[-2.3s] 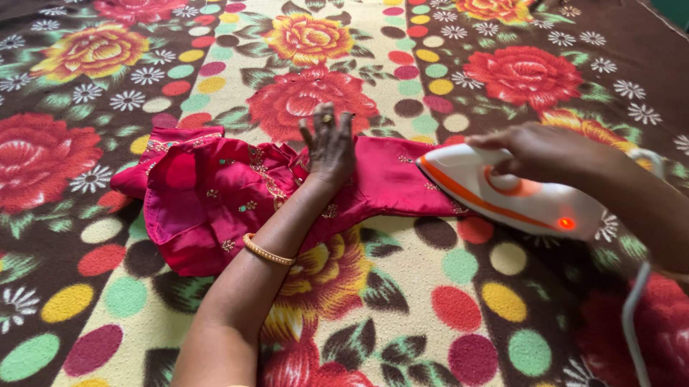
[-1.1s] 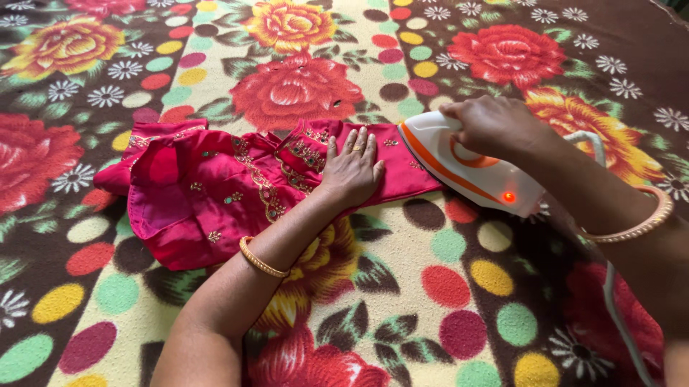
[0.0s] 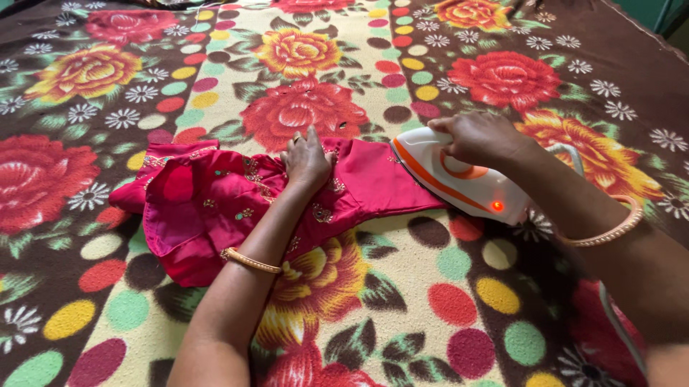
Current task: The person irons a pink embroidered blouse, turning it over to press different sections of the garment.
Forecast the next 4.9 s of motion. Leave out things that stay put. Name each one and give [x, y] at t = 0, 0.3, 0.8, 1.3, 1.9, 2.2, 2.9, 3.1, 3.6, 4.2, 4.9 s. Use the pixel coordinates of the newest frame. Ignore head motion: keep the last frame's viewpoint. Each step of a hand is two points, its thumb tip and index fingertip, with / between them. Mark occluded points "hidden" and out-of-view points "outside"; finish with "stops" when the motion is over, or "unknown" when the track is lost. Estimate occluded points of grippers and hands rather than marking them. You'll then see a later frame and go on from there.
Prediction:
white and orange iron: [461, 175] [497, 200] [426, 222] [390, 180] [536, 236] [510, 200] [590, 214] [587, 211] [509, 190] [537, 228] [508, 230]
left hand: [331, 152]/[312, 129] [329, 146]/[322, 137] [321, 156]/[330, 140] [315, 158]/[325, 142] [368, 174]/[370, 143] [381, 178]/[365, 151] [366, 158]/[352, 137] [348, 143]/[333, 124] [333, 159]/[334, 144] [319, 155]/[316, 145] [337, 166]/[342, 144]
right hand: [443, 153]/[430, 130] [473, 176]/[464, 150] [404, 196]/[385, 166] [374, 154]/[356, 131] [519, 216]/[492, 177] [492, 171]/[482, 140] [575, 181]/[559, 145] [565, 185]/[556, 142] [489, 159]/[481, 132] [515, 207]/[493, 167] [497, 218]/[468, 187]

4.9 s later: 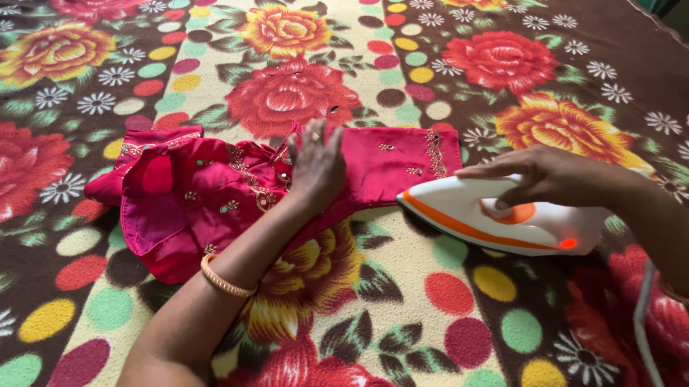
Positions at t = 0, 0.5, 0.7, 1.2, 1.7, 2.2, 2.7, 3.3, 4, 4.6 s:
white and orange iron: [500, 215] [427, 210] [467, 228] [419, 215] [371, 163] [399, 201] [402, 196] [485, 205] [465, 180] [487, 170]
left hand: [325, 153]/[331, 129] [311, 164]/[300, 140] [311, 163]/[301, 139] [296, 153]/[303, 142] [295, 158]/[297, 136] [297, 156]/[293, 134] [293, 161]/[283, 131] stops
right hand: [488, 203]/[459, 173] [406, 196]/[382, 167] [440, 213]/[413, 183] [400, 191]/[385, 160] [349, 132]/[346, 117] [376, 180]/[355, 149] [382, 173]/[360, 145] [464, 181]/[446, 147] [446, 158]/[431, 130] [468, 143]/[465, 111]

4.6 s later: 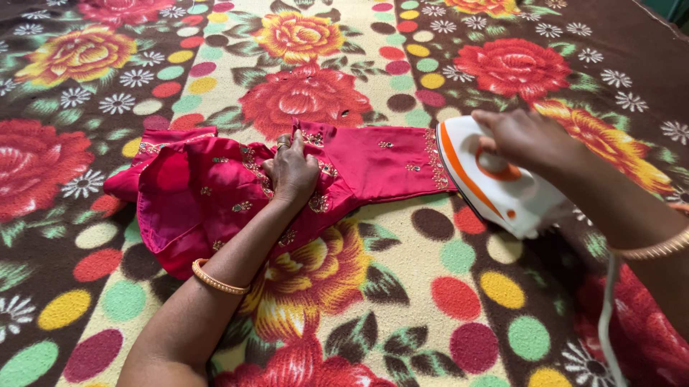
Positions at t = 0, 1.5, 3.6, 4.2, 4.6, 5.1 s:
white and orange iron: [500, 176] [558, 173] [558, 173] [573, 157] [593, 166] [593, 166]
pink embroidered blouse: [267, 193] [276, 185] [485, 189] [310, 185] [319, 191] [327, 199]
left hand: [306, 159]/[293, 130] [285, 130]/[273, 100] [385, 93]/outside [452, 226]/[465, 195] [466, 242]/[479, 232] [347, 129]/[323, 117]
right hand: [480, 149]/[478, 117] [434, 115]/[433, 113] [591, 131]/[615, 80] [600, 130]/[597, 106] [413, 234]/[368, 214] [489, 229]/[441, 222]

